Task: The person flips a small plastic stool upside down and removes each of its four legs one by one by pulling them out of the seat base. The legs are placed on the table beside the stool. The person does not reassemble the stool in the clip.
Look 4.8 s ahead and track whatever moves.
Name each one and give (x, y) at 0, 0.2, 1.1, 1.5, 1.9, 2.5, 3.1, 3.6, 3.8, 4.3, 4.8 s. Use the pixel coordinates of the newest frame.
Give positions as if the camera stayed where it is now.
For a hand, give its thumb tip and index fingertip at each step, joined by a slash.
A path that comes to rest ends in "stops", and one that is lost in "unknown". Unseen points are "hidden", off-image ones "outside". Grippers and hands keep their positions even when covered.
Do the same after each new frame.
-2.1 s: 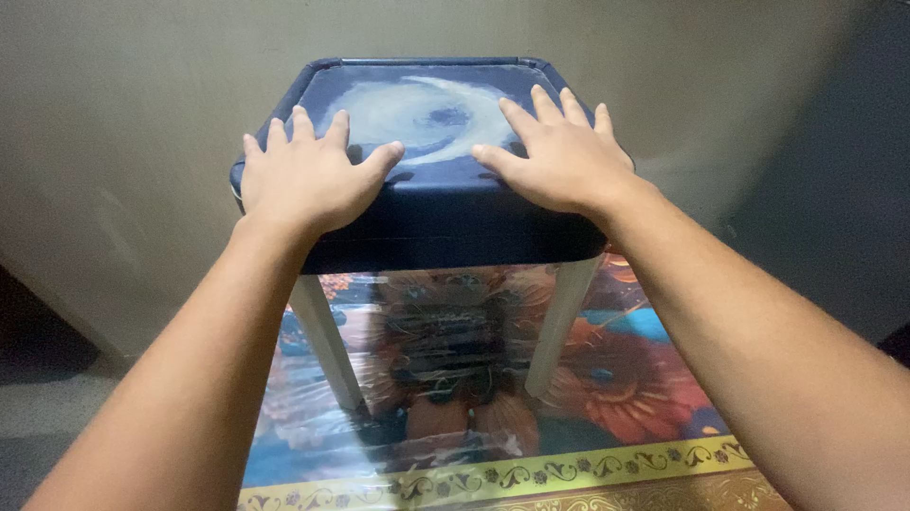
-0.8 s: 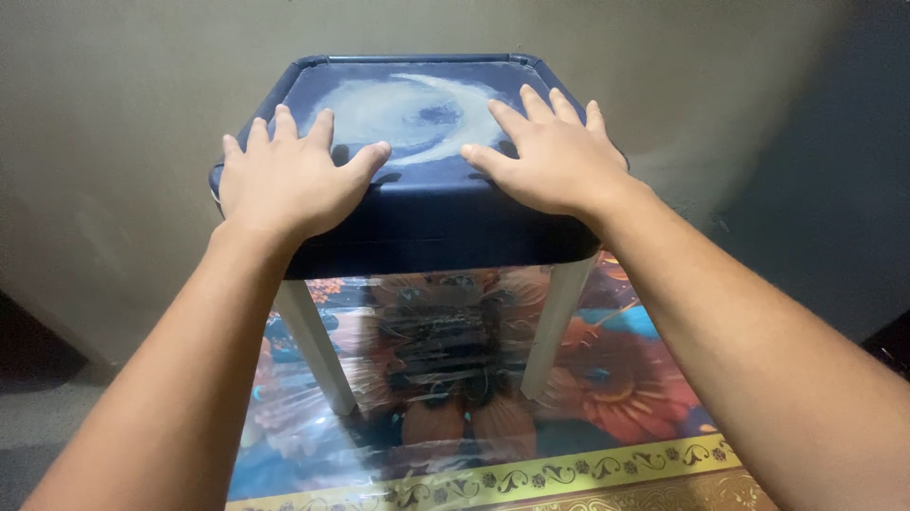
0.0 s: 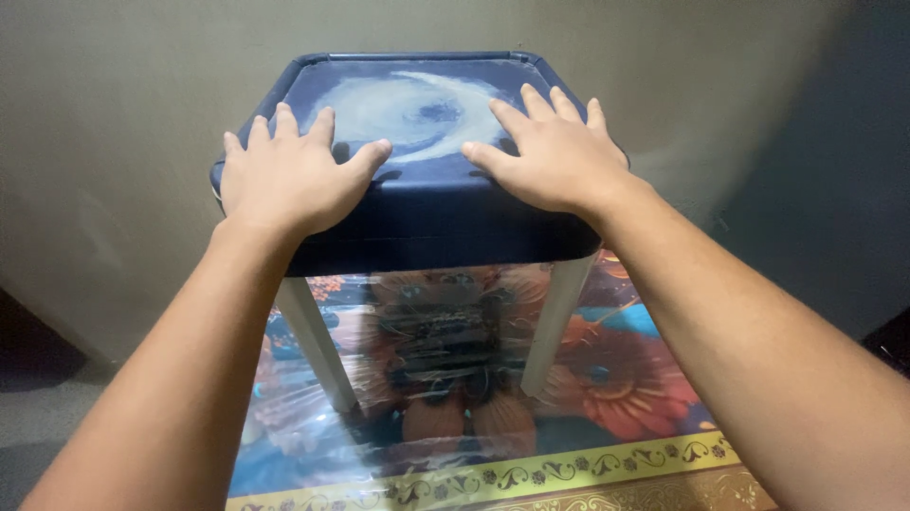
navy plastic stool: (422, 175) (422, 175) (422, 175) (420, 175) (447, 173) (396, 138) (414, 142) (422, 109) (433, 106) (440, 121) (432, 134)
white plastic stool leg: (318, 345) (318, 345) (318, 345) (298, 370) (307, 364) (290, 303) hidden hidden hidden hidden hidden
right hand: (469, 152)/(497, 96) (477, 142)/(504, 95) (608, 110)/(608, 124) (564, 123)/(539, 158) (567, 143)/(534, 171) (567, 111)/(546, 162) (625, 78)/(574, 124) (632, 84)/(575, 104) (659, 65)/(601, 83) (655, 81)/(599, 103) (637, 109)/(584, 130)

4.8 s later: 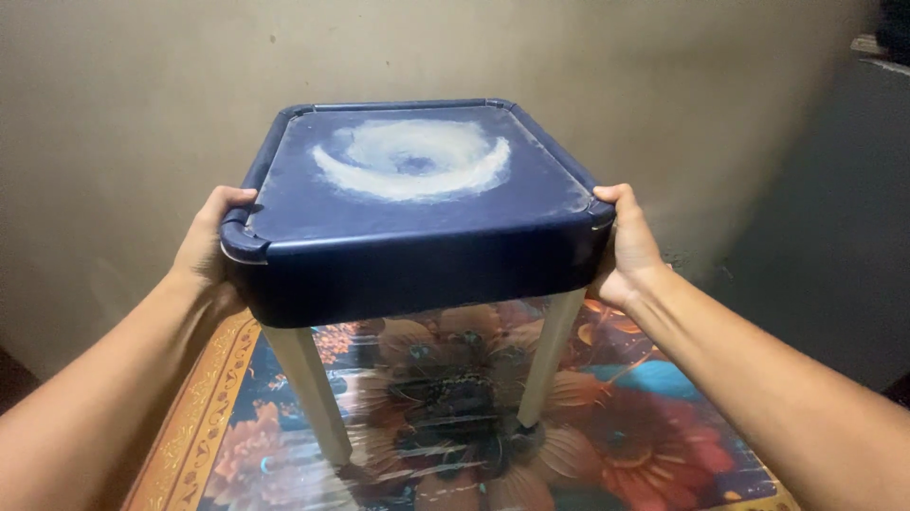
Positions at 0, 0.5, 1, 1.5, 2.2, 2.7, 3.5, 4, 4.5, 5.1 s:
navy plastic stool: (415, 216) (419, 223) (417, 231) (421, 230) (407, 247) (417, 221) (409, 121) (384, 150) (389, 201) (379, 286)
white plastic stool leg: hidden hidden hidden hidden hidden hidden (457, 277) (495, 307) (526, 330) (583, 338)
left hand: (248, 188)/(291, 199) (261, 192)/(300, 203) (260, 207)/(301, 215) (282, 200)/(251, 186) (438, 340)/(443, 258) (441, 293)/(454, 204) (445, 150)/(401, 66) (399, 140)/(341, 95) (361, 170)/(318, 145) (323, 242)/(282, 240)
right hand: (597, 188)/(556, 203) (601, 205)/(562, 215) (598, 213)/(562, 225) (633, 243)/(589, 265) (609, 274)/(570, 285) (536, 364)/(541, 353) (487, 395)/(483, 345) (492, 429)/(458, 387) (562, 429)/(501, 401) (603, 315)/(579, 288)

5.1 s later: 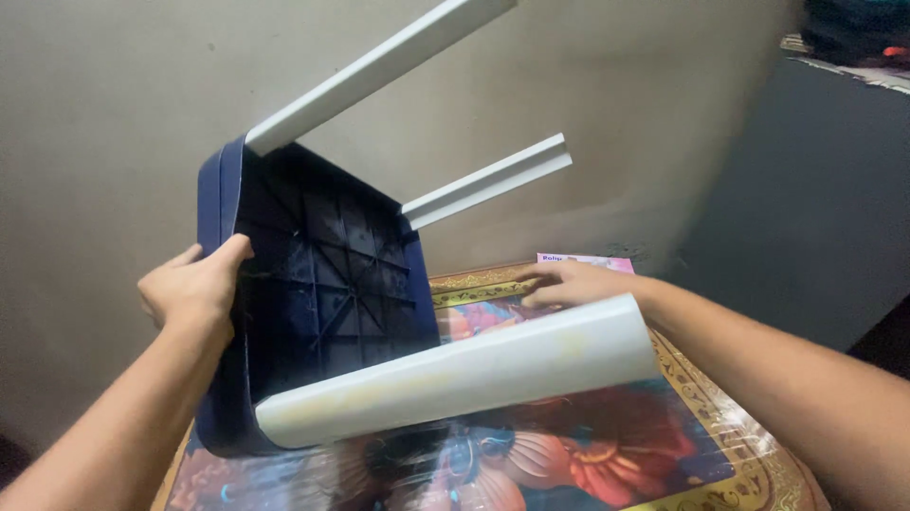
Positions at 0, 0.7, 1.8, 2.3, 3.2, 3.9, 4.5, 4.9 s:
navy plastic stool: (313, 291) (345, 338) (391, 365) stops
white plastic stool leg: (521, 335) (569, 341) (591, 319) (580, 316) (570, 321) (516, 317) (521, 323) (521, 323)
left hand: (244, 249)/(200, 249) (239, 304)/(234, 318) (286, 339)/(288, 352) (284, 352)/(285, 369) (278, 361)/(288, 362) (219, 425)/(251, 414) (382, 507)/(375, 470) (385, 509)/(366, 498)
right hand: (536, 311)/(517, 284) (607, 350)/(590, 317) (579, 413)/(560, 384) (552, 440)/(537, 409) (536, 441)/(522, 419) (429, 464)/(416, 435) (512, 408)/(526, 361) (507, 437)/(517, 396)

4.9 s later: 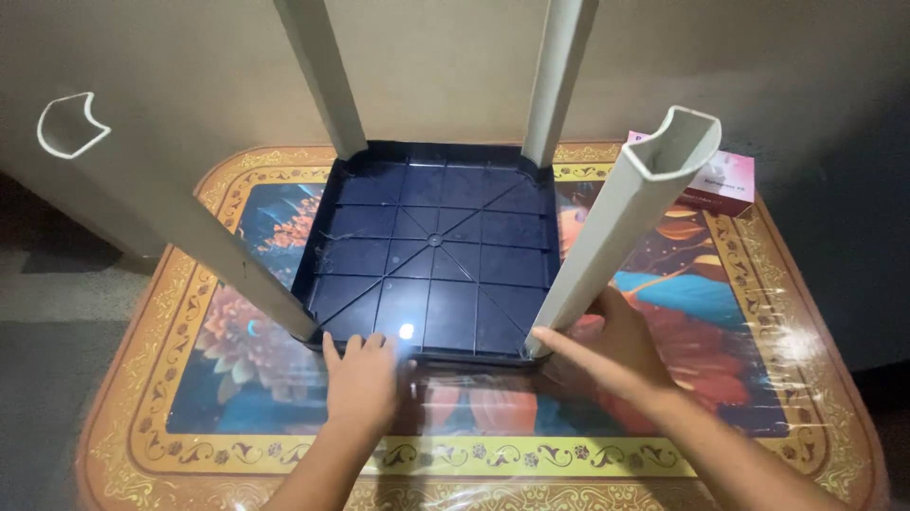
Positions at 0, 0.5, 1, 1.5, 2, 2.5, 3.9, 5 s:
white plastic stool leg: (604, 241) (604, 241) (586, 243) (577, 248) (581, 219) (556, 231) (615, 253) (592, 255)
left hand: (408, 368)/(391, 354) (482, 349)/(463, 323) (509, 380)/(486, 326) (510, 374)/(488, 325) (499, 386)/(494, 300) (492, 376)/(494, 297) (498, 375)/(501, 297) (501, 373)/(500, 294)
right hand: (540, 336)/(562, 294) (573, 287)/(620, 179) (573, 196)/(622, 142) (566, 195)/(618, 147) (568, 207)/(621, 152) (559, 215)/(615, 168) (539, 298)/(559, 288) (535, 302)/(553, 299)

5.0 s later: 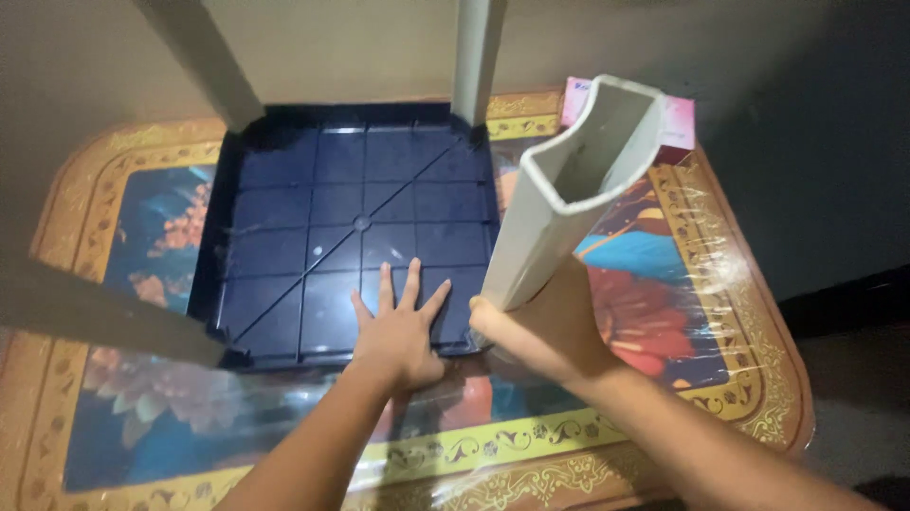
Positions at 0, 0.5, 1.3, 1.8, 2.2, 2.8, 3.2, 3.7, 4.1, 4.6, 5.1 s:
white plastic stool leg: (537, 241) (527, 254) (554, 238) (545, 256) (535, 243) (529, 244) (543, 224) (545, 216) (533, 258) (565, 248) (537, 285)
left hand: (453, 370)/(444, 280) (465, 360)/(488, 291) (461, 361)/(480, 299) (461, 358)/(482, 293) (462, 355)/(475, 298) (462, 352)/(478, 298) (463, 355)/(477, 295) (464, 355)/(472, 300) (463, 355)/(482, 294) (462, 354)/(480, 291) (464, 351)/(480, 286)
right hand: (478, 302)/(498, 295) (472, 311)/(484, 292) (480, 293)/(507, 256) (476, 294)/(503, 261) (474, 291)/(494, 260) (473, 284)/(490, 263) (475, 271)/(499, 254) (482, 265)/(505, 244) (470, 289)/(496, 253) (483, 278)/(520, 230) (452, 306)/(501, 238)

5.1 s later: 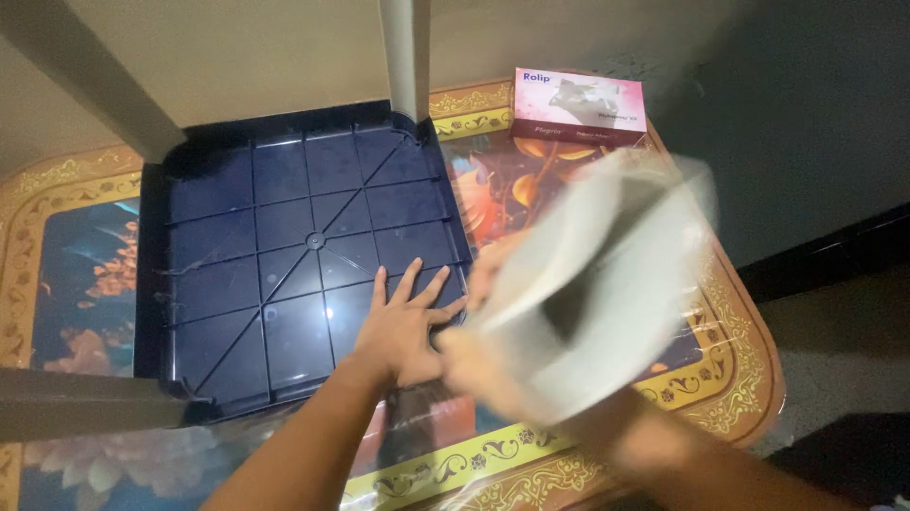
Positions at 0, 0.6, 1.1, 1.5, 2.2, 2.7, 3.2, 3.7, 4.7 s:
white plastic stool leg: (526, 305) (533, 226) (555, 218) (548, 196) (540, 296) (519, 291) (533, 270) (546, 266) (556, 267)
left hand: (454, 371)/(461, 301) (449, 373)/(454, 310) (448, 375)/(458, 305) (457, 371)/(457, 303) (474, 301)/(475, 302) (503, 294)/(499, 308) (473, 329)/(460, 322) (444, 379)/(441, 377) (459, 366)/(437, 370)
right hand: (440, 336)/(484, 261) (467, 283)/(489, 258) (473, 265)/(510, 204) (530, 170)/(540, 161) (553, 201)/(509, 236) (511, 257)/(496, 249) (541, 281)/(545, 264) (550, 270)/(557, 265) (494, 309)/(466, 285)

